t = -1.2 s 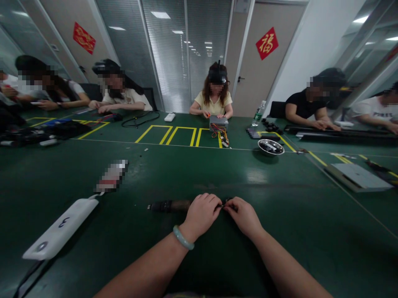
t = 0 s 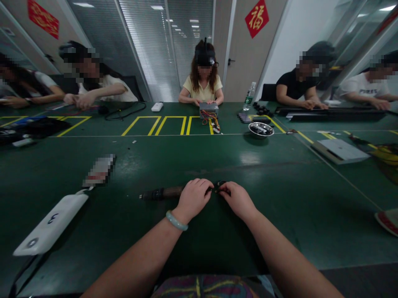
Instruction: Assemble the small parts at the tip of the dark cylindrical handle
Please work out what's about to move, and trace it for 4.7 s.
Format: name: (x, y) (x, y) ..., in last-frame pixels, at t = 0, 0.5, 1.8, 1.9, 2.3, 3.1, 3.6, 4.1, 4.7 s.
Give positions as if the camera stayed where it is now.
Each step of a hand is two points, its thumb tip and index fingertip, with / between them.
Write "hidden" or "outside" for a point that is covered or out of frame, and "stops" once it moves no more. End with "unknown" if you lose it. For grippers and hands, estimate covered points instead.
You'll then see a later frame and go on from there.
right hand: (223, 193)/(221, 191) (229, 182)/(228, 183) (221, 197)/(220, 197) stops

